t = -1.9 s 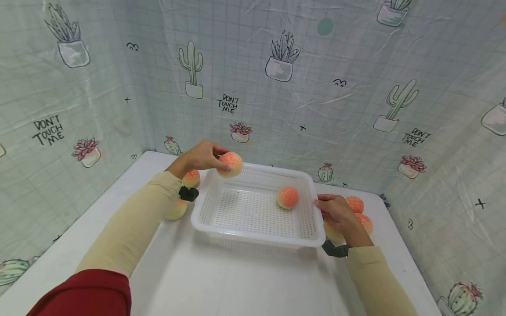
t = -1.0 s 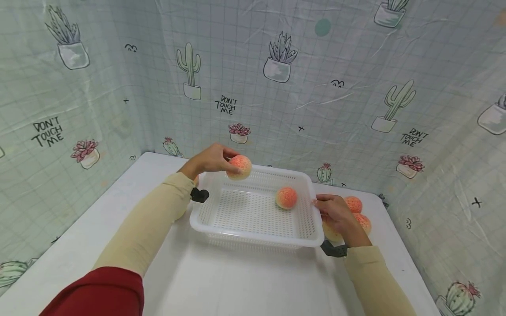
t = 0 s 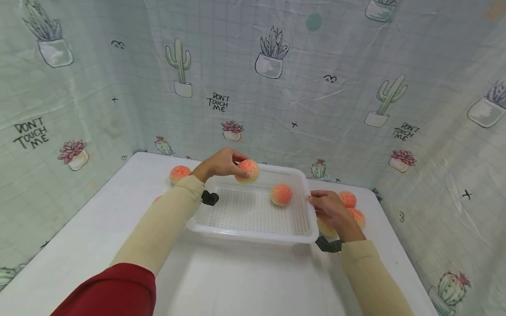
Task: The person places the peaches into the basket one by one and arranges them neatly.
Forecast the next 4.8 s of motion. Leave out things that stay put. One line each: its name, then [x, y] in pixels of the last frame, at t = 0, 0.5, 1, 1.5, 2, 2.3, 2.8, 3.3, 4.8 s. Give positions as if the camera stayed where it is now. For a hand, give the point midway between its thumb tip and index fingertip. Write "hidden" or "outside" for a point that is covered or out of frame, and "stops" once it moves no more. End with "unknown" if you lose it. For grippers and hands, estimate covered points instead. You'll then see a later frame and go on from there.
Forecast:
pink and yellow peach: [247, 171] [251, 174] [255, 176] [257, 180] [257, 181] [258, 182] [257, 185] [258, 187] [259, 193]
left hand: [248, 170] [252, 173] [255, 174] [257, 179] [258, 181] [259, 182] [259, 184] [260, 186] [260, 193]

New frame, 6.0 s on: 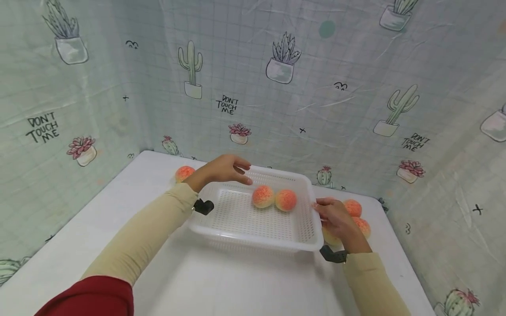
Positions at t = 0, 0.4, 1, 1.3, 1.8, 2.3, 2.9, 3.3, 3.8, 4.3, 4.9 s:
pink and yellow peach: [170, 208] [170, 208] [170, 208] [170, 208] [170, 208] [168, 209] [167, 205] [168, 201] [168, 197] [170, 188] [175, 182]
left hand: [249, 174] [220, 174] [181, 186] [174, 193] [172, 204] [170, 208] [170, 202] [170, 200] [169, 196] [172, 188] [178, 181]

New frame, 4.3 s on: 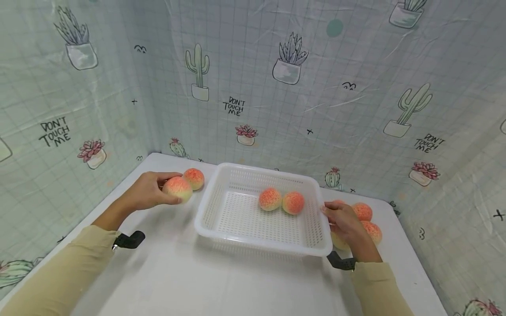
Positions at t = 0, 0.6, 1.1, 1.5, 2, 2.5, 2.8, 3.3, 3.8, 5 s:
pink and yellow peach: [178, 190] [182, 184] [190, 181] [197, 179] [207, 176] [212, 175] [215, 174] [226, 171] [235, 170] [245, 172]
left hand: [179, 189] [185, 183] [191, 179] [199, 177] [209, 176] [214, 174] [217, 173] [229, 170] [237, 169] [247, 171]

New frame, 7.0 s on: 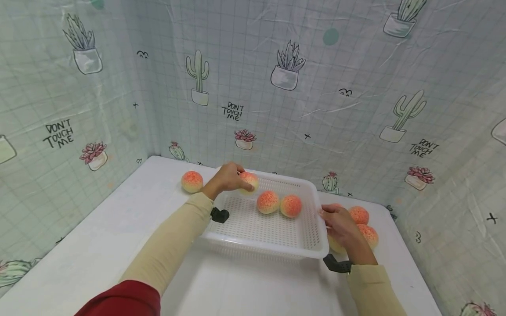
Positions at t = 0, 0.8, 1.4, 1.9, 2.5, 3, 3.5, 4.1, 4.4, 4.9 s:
pink and yellow peach: [247, 183] [247, 189] [247, 193] [246, 198] stops
left hand: [248, 182] [248, 189] [245, 194] [245, 195] [237, 175] [205, 158] [190, 174] stops

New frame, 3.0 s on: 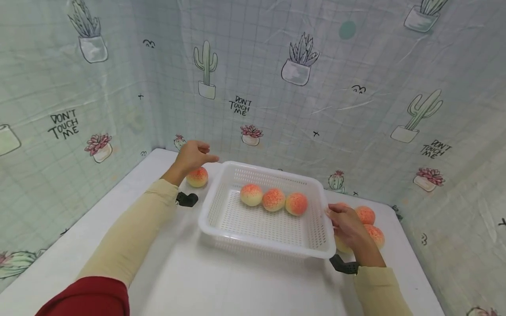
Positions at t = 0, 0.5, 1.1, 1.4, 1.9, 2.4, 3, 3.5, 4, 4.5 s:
pink and yellow peach: [197, 176] [197, 176] [198, 176] [198, 175] [198, 172] [197, 169] [199, 168] [203, 165] [208, 163] [218, 163]
left hand: [212, 153] [195, 169] [197, 172] [197, 172] [197, 169] [196, 167] [199, 166] [203, 163] [208, 160] [219, 160]

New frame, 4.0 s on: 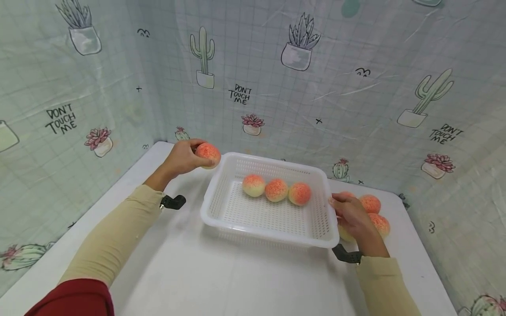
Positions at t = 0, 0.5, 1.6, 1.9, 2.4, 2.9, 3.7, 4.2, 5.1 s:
pink and yellow peach: [208, 155] [217, 155] [238, 160] [239, 164] [241, 171] [243, 177] [240, 182] [238, 188] [238, 191]
left hand: [209, 153] [219, 152] [239, 160] [240, 162] [243, 172] [246, 178] [242, 183] [240, 189] [239, 193]

